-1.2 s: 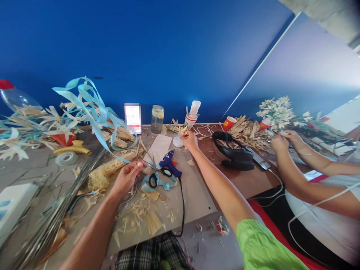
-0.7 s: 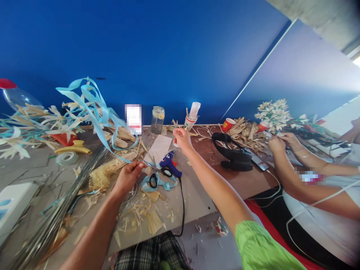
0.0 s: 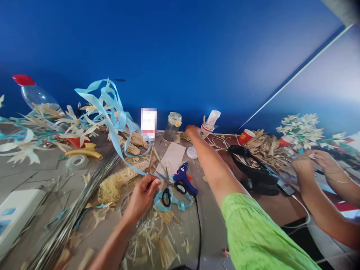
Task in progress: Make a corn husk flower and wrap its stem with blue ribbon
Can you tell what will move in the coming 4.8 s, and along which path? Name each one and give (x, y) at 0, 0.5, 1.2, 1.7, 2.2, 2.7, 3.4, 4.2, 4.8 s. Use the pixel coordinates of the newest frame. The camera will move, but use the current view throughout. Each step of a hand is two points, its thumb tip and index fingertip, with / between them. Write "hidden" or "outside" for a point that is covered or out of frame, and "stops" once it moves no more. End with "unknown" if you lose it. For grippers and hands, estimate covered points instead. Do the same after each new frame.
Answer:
corn husk flower: (196, 126) (194, 119) (203, 148) (202, 145) (201, 143) (199, 142) stops
left hand: (162, 180)/(159, 187) (163, 180)/(160, 187) (162, 179)/(161, 184) (161, 179)/(160, 184) (161, 179)/(160, 184) (161, 179)/(160, 184) (156, 177)/(156, 180) (152, 179)/(154, 173) (125, 167)/(131, 168)
right hand: (186, 134)/(187, 132) (191, 124)/(193, 125) (209, 155)/(205, 150) (200, 162)/(195, 161) (209, 145)/(209, 146) (204, 144)/(202, 143) (207, 159)/(206, 158) (180, 168)/(177, 164) (161, 190)/(160, 172)

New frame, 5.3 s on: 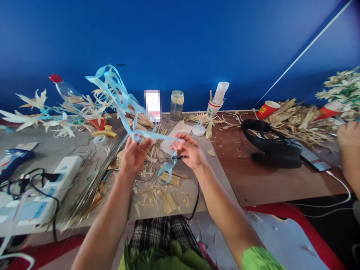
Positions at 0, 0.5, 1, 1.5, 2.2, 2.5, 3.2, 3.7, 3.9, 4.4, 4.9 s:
light blue ribbon: (151, 135) (170, 137) (164, 134) (167, 137) (181, 127) (181, 128) (170, 134) (179, 126) (164, 131) (157, 140) (157, 140)
black-handled scissors: (175, 155) (184, 150) (171, 159) (154, 166) (151, 148) (161, 147) (164, 152) stops
left hand: (135, 139)/(139, 135) (170, 156)/(167, 140) (167, 158)/(170, 155) (152, 150)/(152, 148) (147, 142)/(146, 140) (154, 149)/(159, 143) (169, 157)/(172, 158) (142, 148)/(142, 157) (116, 139)/(120, 148) (134, 141)/(145, 144) (150, 146)/(155, 144)
right hand: (179, 141)/(174, 137) (206, 132)/(198, 126) (194, 145)/(179, 133) (187, 136)/(181, 128) (222, 126)/(214, 119) (228, 130)/(210, 121) (218, 139)/(195, 132) (244, 128)/(239, 123) (244, 128)/(237, 123) (171, 147)/(174, 132) (167, 149)/(165, 141)

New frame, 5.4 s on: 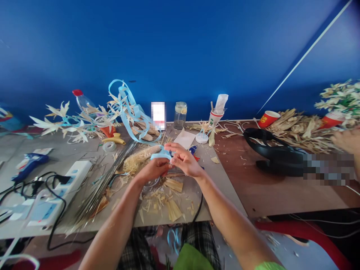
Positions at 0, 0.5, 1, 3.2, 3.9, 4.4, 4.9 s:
left hand: (173, 165)/(169, 172) (166, 158)/(165, 164) (140, 143)/(141, 143) (125, 159)/(124, 152) (123, 156)/(122, 158) (112, 158)/(113, 159) (114, 156)/(113, 158)
right hand: (168, 160)/(163, 151) (167, 159)/(167, 160) (169, 154)/(169, 158) (175, 149)/(173, 149) stops

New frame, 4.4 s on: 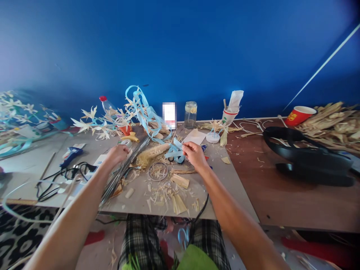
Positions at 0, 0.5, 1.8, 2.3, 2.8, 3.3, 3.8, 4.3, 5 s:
thin wire stem: (121, 161) (120, 159) (168, 175) (175, 151) (172, 151) (166, 148) (169, 145) (168, 145) (160, 141)
left hand: (128, 153)/(129, 154) (129, 151)/(128, 152) (167, 172)/(171, 170) (179, 152)/(179, 148) (174, 152)/(174, 149) (168, 148)/(168, 148) (169, 150)/(170, 149) (166, 148)/(166, 145) (159, 146)/(160, 141)
right hand: (182, 146)/(181, 148) (181, 147)/(180, 149) (177, 149)/(178, 151) (181, 145)/(181, 147) (181, 147)/(181, 148) (174, 152)/(175, 157) (179, 146)/(183, 155) (176, 152)/(175, 150) (187, 140)/(188, 143)

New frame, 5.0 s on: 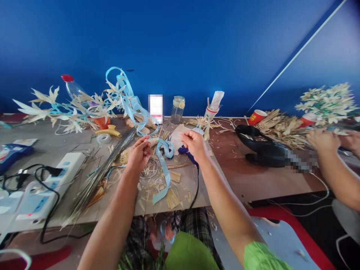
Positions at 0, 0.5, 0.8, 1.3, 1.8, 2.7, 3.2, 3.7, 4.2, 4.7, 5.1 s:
light blue ribbon: (162, 151) (164, 149) (164, 148) (164, 150) (165, 168) (166, 168) (166, 169) (167, 169) (167, 149) (165, 154) (166, 159)
thin wire stem: (151, 137) (159, 138) (159, 138) (160, 138) hidden hidden hidden hidden hidden hidden hidden
small flat corn husk piece: hidden hidden (182, 125) (176, 124) (164, 141) (166, 142) (167, 143) (166, 144) (186, 129) hidden hidden
narrow corn husk strip: hidden hidden hidden hidden hidden hidden hidden hidden (159, 139) (163, 140) (170, 148)
left hand: (150, 141)/(150, 136) (158, 144)/(159, 140) (159, 144)/(160, 140) (160, 144)/(163, 139) (165, 147)/(163, 149) (166, 148)/(163, 150) (167, 149)/(165, 151) (166, 151)/(164, 153) (163, 146)/(160, 148) (164, 146)/(162, 149) (171, 149)/(168, 152)
right hand: (181, 135)/(180, 138) (187, 118)/(189, 126) (180, 127)/(182, 127) (178, 126)/(178, 130) (168, 144)/(170, 147) (165, 147)/(169, 150) (166, 147)/(168, 151) (166, 149)/(168, 153) (182, 134)/(186, 139) (170, 142)/(170, 144) (169, 143)/(172, 148)

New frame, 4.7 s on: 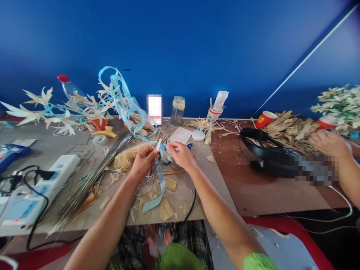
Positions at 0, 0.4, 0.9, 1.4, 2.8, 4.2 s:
narrow corn husk strip: (159, 145) (165, 153) (168, 151) (168, 150) (167, 151) (158, 157)
left hand: (159, 151)/(157, 154) (166, 155)/(164, 157) (161, 151)/(165, 156) (164, 157)/(168, 155) (162, 156)/(164, 152) (154, 149)/(153, 150)
right hand: (166, 147)/(166, 148) (165, 147)/(168, 153) (171, 142)/(173, 149) stops

